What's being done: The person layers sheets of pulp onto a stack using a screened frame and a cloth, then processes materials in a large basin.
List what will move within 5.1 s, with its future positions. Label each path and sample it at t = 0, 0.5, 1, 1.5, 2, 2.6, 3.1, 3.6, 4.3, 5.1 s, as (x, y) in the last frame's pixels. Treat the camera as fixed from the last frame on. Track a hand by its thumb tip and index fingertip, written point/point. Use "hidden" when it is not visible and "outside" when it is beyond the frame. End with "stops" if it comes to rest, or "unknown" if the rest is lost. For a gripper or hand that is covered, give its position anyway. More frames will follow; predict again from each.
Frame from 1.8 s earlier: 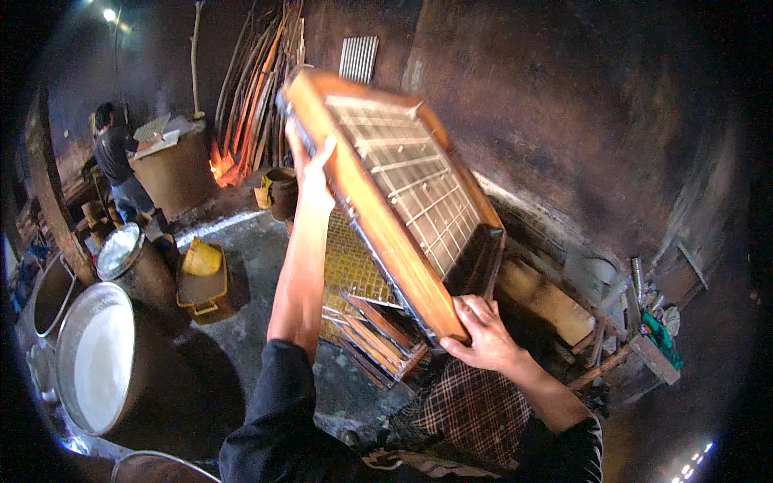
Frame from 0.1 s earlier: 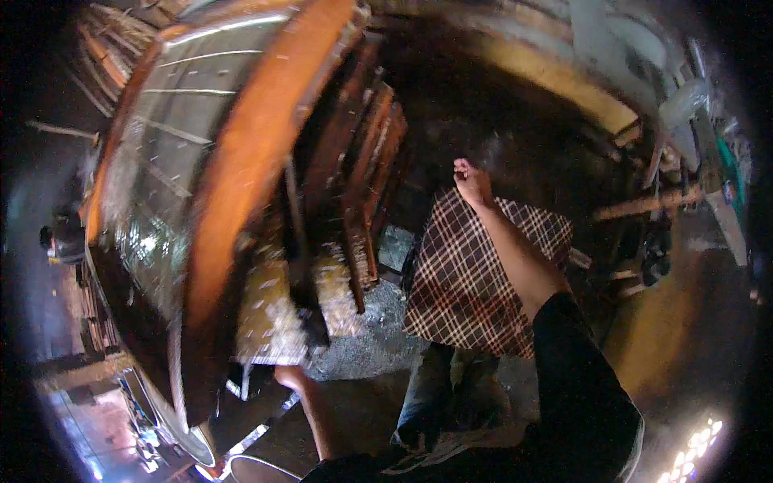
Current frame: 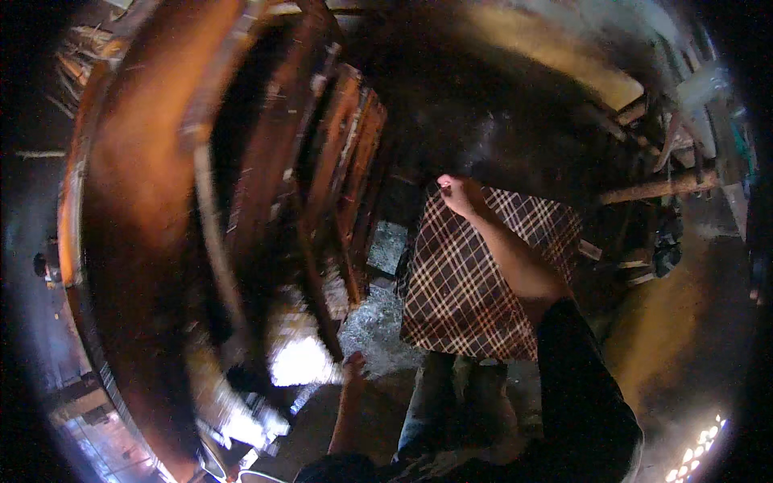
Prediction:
brown plaid cloth: (483, 275) (477, 271) (463, 267) (539, 279) (561, 268) (545, 261) (515, 274) (512, 269) (511, 254) (590, 290)
white square slab with grid imprint: hidden hidden hidden (433, 254) (433, 254) (433, 254) (433, 254) (440, 255) (442, 256) (473, 268)
left hand: (354, 357)/(356, 352) (392, 317)/(390, 312) (389, 363)/(385, 360) (520, 403)/(521, 388) (564, 404)/(567, 396) (539, 397)/(537, 391) (453, 347)/(443, 335) (415, 229)/(401, 219) (408, 230)/(390, 219) (587, 399)/(588, 389)
right hand: (444, 188)/(441, 179) (394, 184)/(391, 174) (447, 138)/(446, 125) (602, 166)/(587, 160) (600, 133)/(589, 131) (582, 148)/(573, 150) (549, 177)/(540, 156) (513, 183)/(520, 176) (557, 150)/(552, 148) (691, 210)/(681, 201)

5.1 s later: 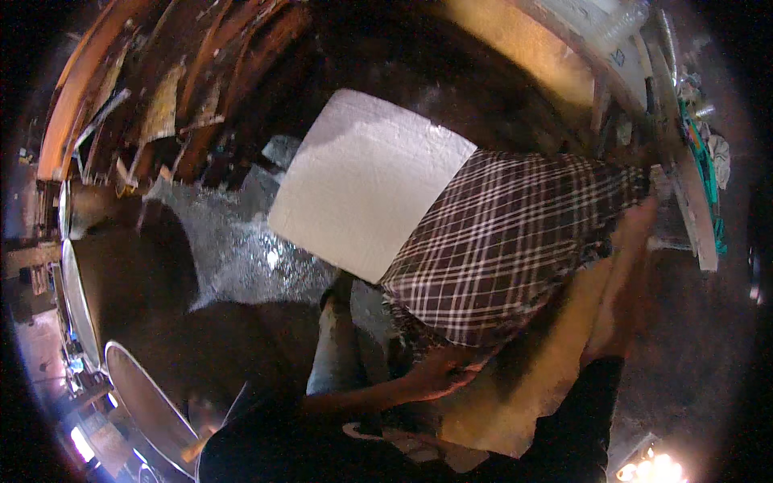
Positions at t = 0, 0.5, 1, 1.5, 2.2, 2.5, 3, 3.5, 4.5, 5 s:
brown plaid cloth: (501, 248) (533, 274) (481, 210) (481, 210) hidden hidden hidden hidden hidden hidden
white square slab with grid imprint: (366, 184) (366, 184) (366, 184) (372, 185) (366, 188) (357, 210) (304, 229) (141, 316) (116, 266) (109, 227)
left hand: (474, 373)/(477, 361) (507, 379)/(506, 371) (377, 274)/(371, 257) (307, 169)/(301, 162) (304, 178)/(307, 182) (297, 196)/(300, 190) (232, 232)/(228, 232) (133, 360)/(140, 357) (139, 377)/(148, 389) (95, 282)/(102, 289)
right hand: (642, 191)/(632, 181) (641, 271)/(639, 262) (449, 343)/(453, 341) (444, 246)/(446, 247) (442, 225)/(451, 223) (464, 233)/(464, 226) (450, 131)/(453, 133) (175, 180)/(191, 170) (119, 200)/(134, 185) (142, 138)/(162, 124)

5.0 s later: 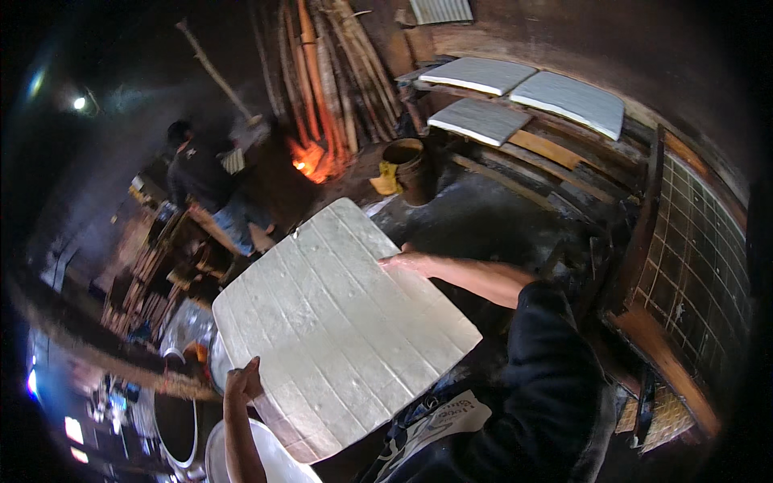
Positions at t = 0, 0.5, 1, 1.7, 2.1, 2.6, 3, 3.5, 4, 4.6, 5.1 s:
white square slab with grid imprint: (341, 326) (433, 198) (523, 181) hidden hidden (561, 159) (564, 153) stops
left hand: (255, 357)/(257, 367) (371, 209)/(369, 212) (486, 169)/(484, 167) (526, 160)/(525, 156) (524, 158)/(523, 154) (520, 154)/(517, 147) (463, 298)/(474, 306) (465, 382)/(464, 383) outside outside outside/(644, 482)
right hand: (380, 260)/(397, 257) (497, 197)/(499, 204) (584, 217)/(586, 220) (610, 215)/(615, 219) (610, 218)/(614, 222) (582, 253)/(583, 256) (376, 385)/(375, 378) (355, 357)/(357, 359) outside outside unknown

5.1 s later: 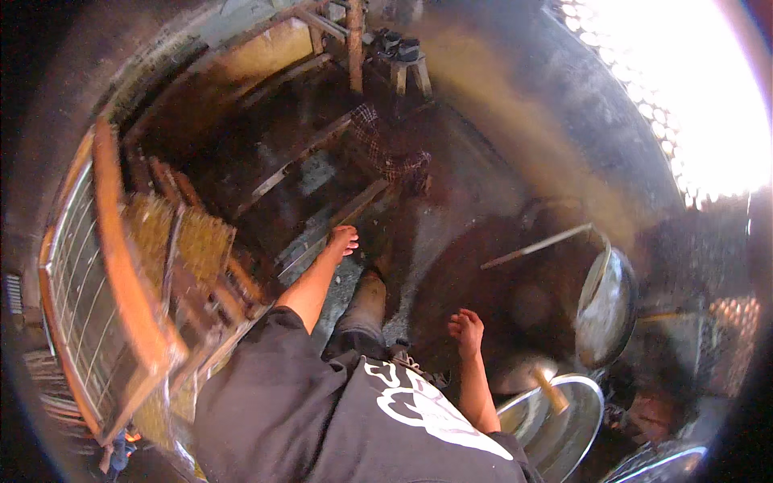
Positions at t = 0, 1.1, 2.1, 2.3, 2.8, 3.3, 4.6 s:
wooden mold frame with grid: (97, 290) (97, 290) (97, 290) (97, 290) (97, 290) (80, 296) (288, 280)
brown plaid cloth: (393, 155) (466, 72) (498, 159) (274, 122) (43, 306) (75, 320) (75, 320)
left hand: (354, 230)/(355, 229) (496, 69)/(492, 64) (350, 258)/(345, 248) (320, 317)/(315, 300) (352, 451)/(343, 440) (292, 468)/(282, 454) (222, 388)/(220, 386)
right hand: (462, 313)/(461, 310) (532, 215)/(530, 215) (534, 63)/(507, 31) unknown

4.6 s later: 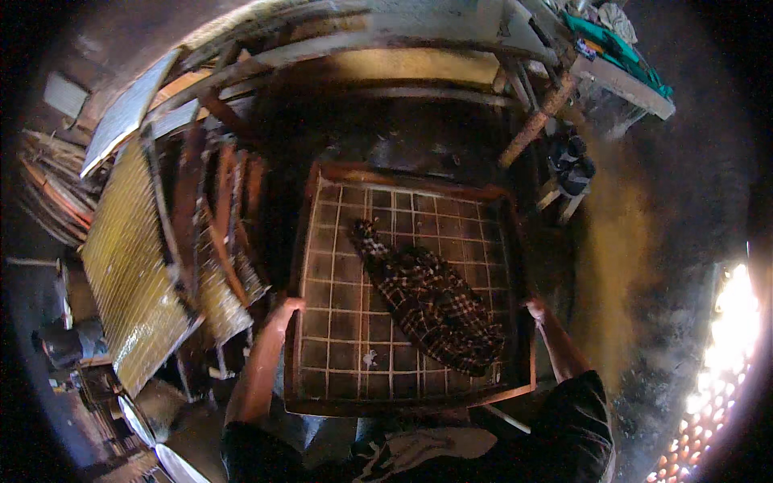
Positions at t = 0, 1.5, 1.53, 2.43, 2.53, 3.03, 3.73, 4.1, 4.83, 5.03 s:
brown plaid cloth: (429, 302) (410, 299) (410, 298) outside outside outside outside outside outside outside
left hand: (303, 308)/(300, 303) (371, 372)/(370, 365) (369, 376)/(370, 368) outside outside outside outside outside unknown
right hand: (519, 298)/(521, 287) (411, 333)/(426, 307) (409, 334)/(423, 307) outside/(376, 477) outside/(370, 474) outside (586, 479)/(585, 479) outside (460, 463)/(474, 450) (566, 458)/(572, 448)

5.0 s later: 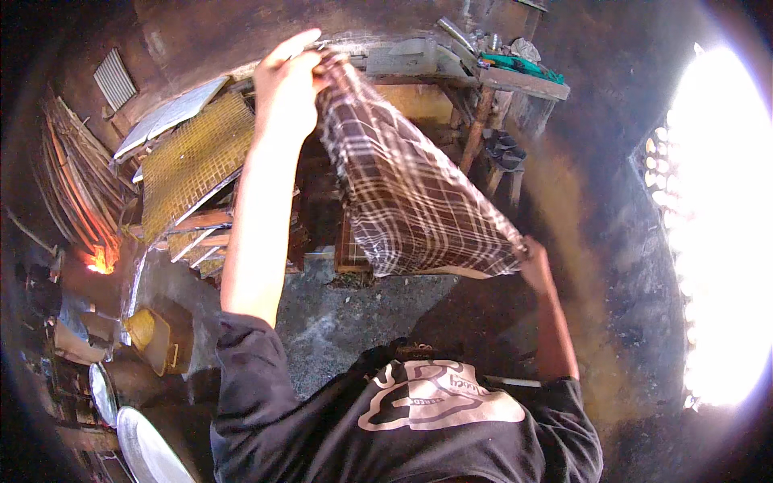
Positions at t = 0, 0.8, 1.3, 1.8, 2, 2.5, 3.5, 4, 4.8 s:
brown plaid cloth: (411, 199) (557, 226) (450, 192) (406, 209) (416, 212) (418, 247) (404, 249) (431, 172) (409, 213)
left hand: (323, 55)/(325, 36) (524, 167)/(516, 150) outside (164, 63)/(172, 60) (175, 148)/(171, 125) (229, 262)/(217, 261) (179, 254)/(186, 240) (232, 148)/(239, 142) (263, 155)/(265, 155)
right hand: (518, 251)/(518, 242) (604, 66)/(603, 59) (475, 296)/(483, 288) (584, 207)/(578, 205) (612, 179)/(613, 165) (628, 190)/(624, 164) (623, 215)/(635, 202) (588, 129)/(592, 116) (579, 135)/(580, 127)

